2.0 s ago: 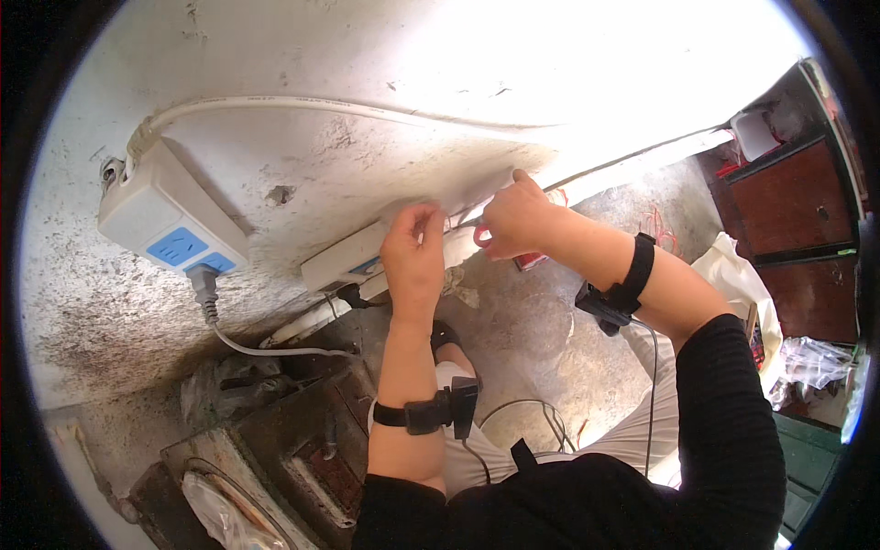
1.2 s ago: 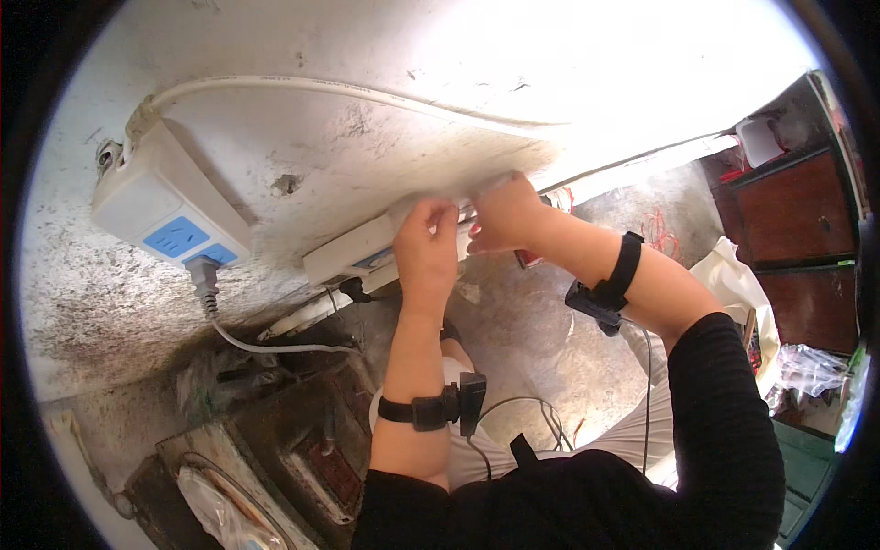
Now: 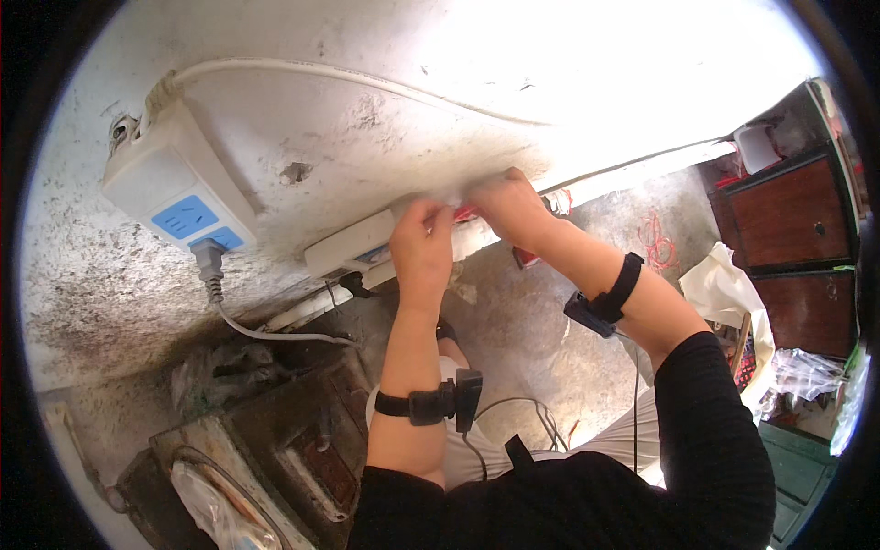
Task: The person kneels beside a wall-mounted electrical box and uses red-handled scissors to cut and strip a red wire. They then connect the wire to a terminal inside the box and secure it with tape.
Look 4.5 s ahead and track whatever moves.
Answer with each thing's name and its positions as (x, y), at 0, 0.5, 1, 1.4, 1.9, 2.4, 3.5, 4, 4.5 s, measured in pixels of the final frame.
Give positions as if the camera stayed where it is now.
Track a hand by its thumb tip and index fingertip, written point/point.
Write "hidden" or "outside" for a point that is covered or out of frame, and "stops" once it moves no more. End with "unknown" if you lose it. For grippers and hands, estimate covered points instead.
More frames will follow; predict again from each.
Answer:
red-handled scissors: (465, 213) (462, 215) (469, 215) (463, 216) (467, 219) (470, 220) (485, 212) (541, 343) (543, 322)
thin wire: (452, 220) (449, 220) (450, 222) (449, 219) (454, 217) (454, 218) (453, 216) (451, 225) (467, 241)
left hand: (445, 210)/(442, 207) (439, 203)/(440, 200) (435, 211)/(437, 205) (437, 210)/(438, 197) (437, 213)/(445, 198) (438, 215)/(446, 201) (433, 208)/(442, 199) (435, 222)/(445, 213) (451, 241)/(460, 229)
right hand: (481, 210)/(476, 212) (477, 210)/(473, 211) (483, 208)/(479, 213) (479, 212)/(472, 212) (479, 215)/(471, 217) (484, 211)/(475, 216) (488, 203)/(476, 204) (524, 339)/(525, 333) (477, 248)/(471, 242)

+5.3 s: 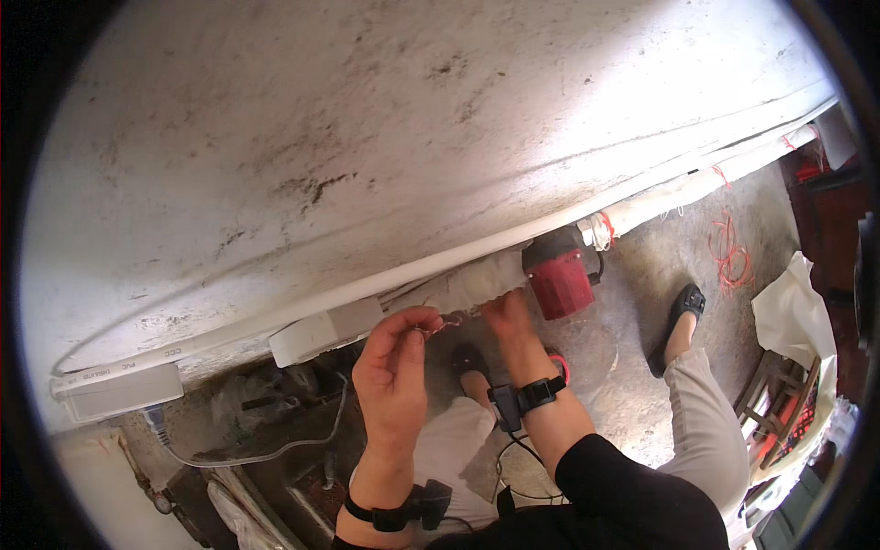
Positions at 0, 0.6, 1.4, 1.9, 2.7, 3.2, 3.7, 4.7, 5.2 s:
thin wire: (443, 323) (456, 320) (454, 322) (454, 321) (455, 320) (460, 318) (448, 310) (492, 316) (494, 275)
white cloth pipe wrap: (481, 282) (481, 282) (481, 282) (481, 282) (481, 282) (481, 282) (481, 282) (481, 282) (503, 261)
right hand: (506, 268)/(493, 260) (500, 271)/(491, 259) (498, 280)/(494, 267) (500, 273)/(488, 263) (485, 292)/(488, 272) (497, 285)/(497, 273) (545, 309)/(540, 305) (497, 313)/(504, 312) (502, 281)/(501, 276)

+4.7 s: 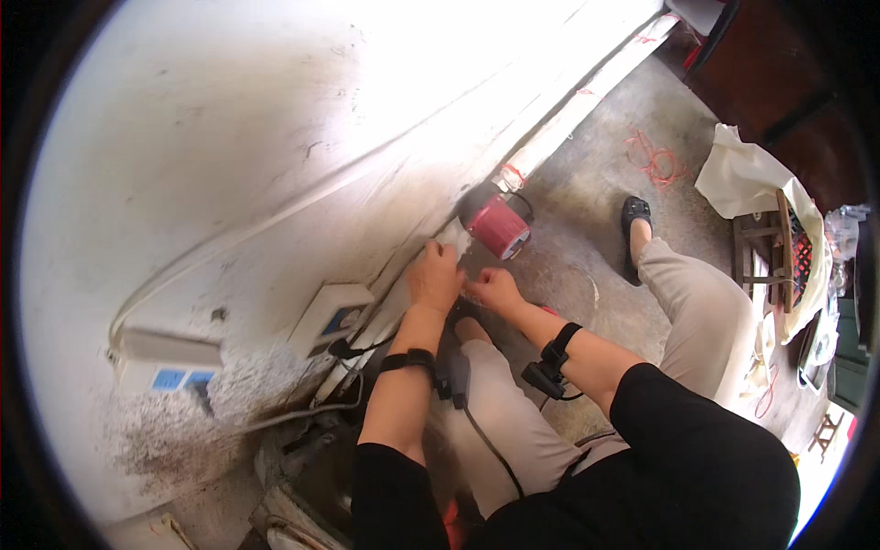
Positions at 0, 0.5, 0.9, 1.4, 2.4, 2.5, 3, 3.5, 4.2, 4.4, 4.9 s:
thin wire: (465, 286) (452, 253) (449, 262) hidden hidden hidden (453, 254) stops
left hand: (460, 269)/(449, 251) (445, 242)/(441, 241) (434, 248)/(431, 254) (438, 238)/(434, 235) (457, 264)/(446, 235) (458, 261)/(451, 235) (445, 242)/(443, 239) (447, 243)/(447, 244) (455, 252)/(458, 239) (454, 261)/(458, 241) (454, 275)/(461, 251)
right hand: (470, 285)/(475, 283) (463, 257)/(461, 255) (465, 256)/(466, 256) (461, 252)/(465, 253) (465, 257)/(465, 251) (464, 259)/(463, 256) (456, 258)/(458, 255) (454, 255)/(454, 251) (464, 254)/(454, 245) (463, 257)/(460, 252) (461, 250)/(457, 254)

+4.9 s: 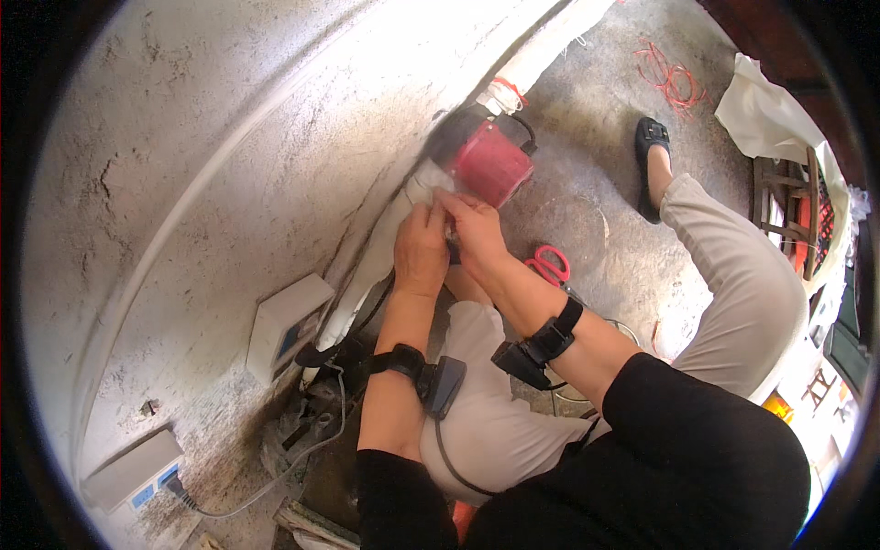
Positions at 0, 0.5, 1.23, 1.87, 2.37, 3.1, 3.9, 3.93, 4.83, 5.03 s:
thin wire: (429, 192) (428, 196) (423, 241) (420, 205) (414, 214) (440, 209) (454, 232) (455, 232) (447, 227) (438, 224)
left hand: (436, 226)/(441, 194) (423, 217)/(415, 196) (406, 272)/(391, 272) (387, 208)/(397, 211) (401, 226)/(389, 198) (429, 203)/(410, 177) (430, 203)/(412, 178) (430, 203)/(412, 178) (436, 203)/(430, 183) (430, 198)/(429, 184)
right hand: (441, 195)/(437, 200) (444, 188)/(446, 188) (441, 190)/(445, 188) (441, 192)/(441, 192) (448, 194)/(445, 191) (451, 195)/(453, 197) (472, 223)/(474, 226) (473, 226)/(474, 227) (474, 264)/(483, 261) (471, 268)/(477, 263)

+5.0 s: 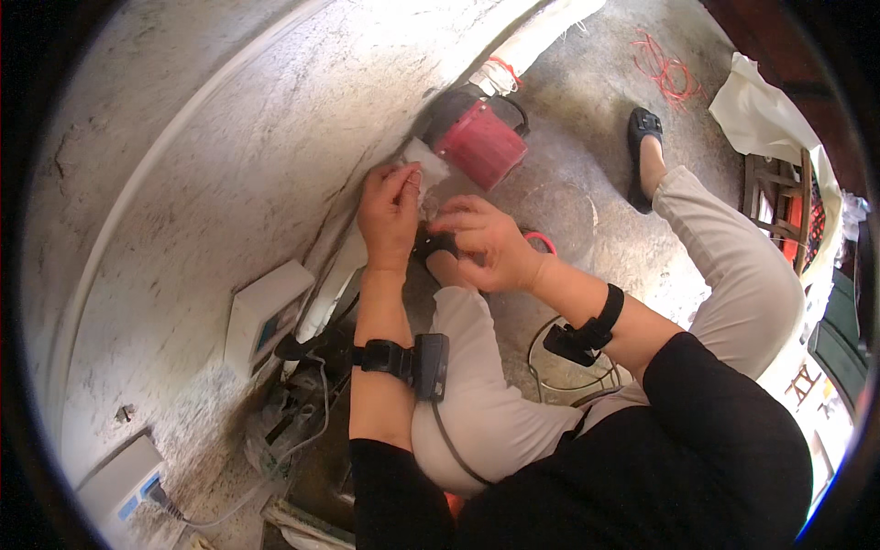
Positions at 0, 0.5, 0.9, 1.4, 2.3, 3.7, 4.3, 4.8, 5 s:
thin wire: (425, 208) (425, 211) hidden hidden hidden (422, 183) (425, 181) hidden hidden
left hand: (417, 180)/(416, 166) (384, 177)/(393, 179) (432, 180)/(410, 159) (407, 165)/(400, 155) (408, 164)/(402, 156) (415, 179)/(414, 171) (410, 189)/(418, 171) stops
right hand: (460, 254)/(465, 249) (447, 225)/(454, 215) (432, 206)/(438, 187) (436, 175)/(437, 170) (428, 175)/(427, 169) (434, 201)/(423, 165) (433, 191)/(432, 166) (432, 166)/(435, 176) (431, 170)/(435, 174)

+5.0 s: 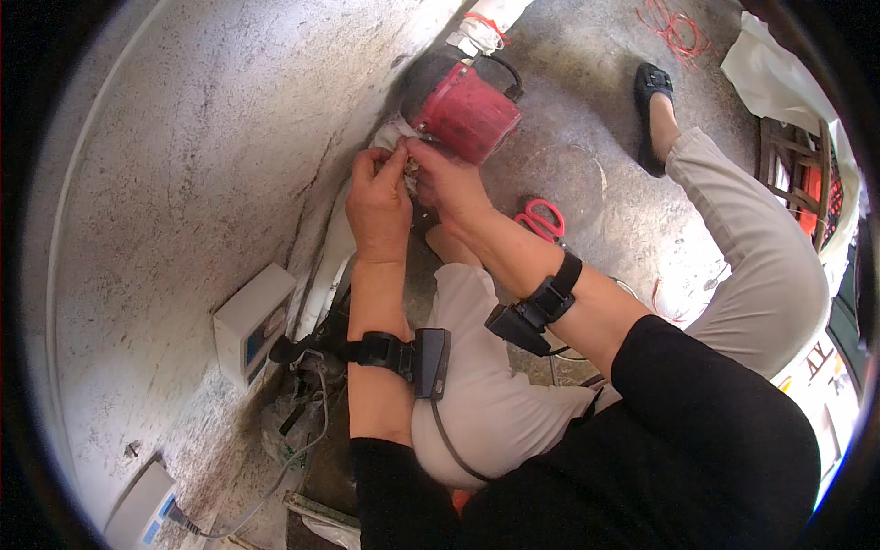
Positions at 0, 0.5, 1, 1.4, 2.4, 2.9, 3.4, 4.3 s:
thin wire: hidden hidden (408, 154) hidden hidden (442, 185) (457, 178) (396, 138)
white cloth pipe wrap: (392, 133) (393, 133) (396, 135) (397, 137) (401, 137) (405, 131) (405, 131) (412, 122)
left hand: (394, 169)/(404, 144) (399, 167)/(405, 143) (395, 164)/(402, 147) (401, 150)/(381, 124) (412, 153)/(383, 122) (411, 150)/(385, 123) (412, 145)/(385, 122) (425, 141)/(388, 122)
right hand: (415, 145)/(420, 148) (409, 146)/(412, 139) (413, 143)/(421, 137) (413, 140)/(419, 136) (420, 145)/(427, 149) (456, 169)/(455, 169) (500, 177)/(496, 178) (416, 97)/(417, 107)

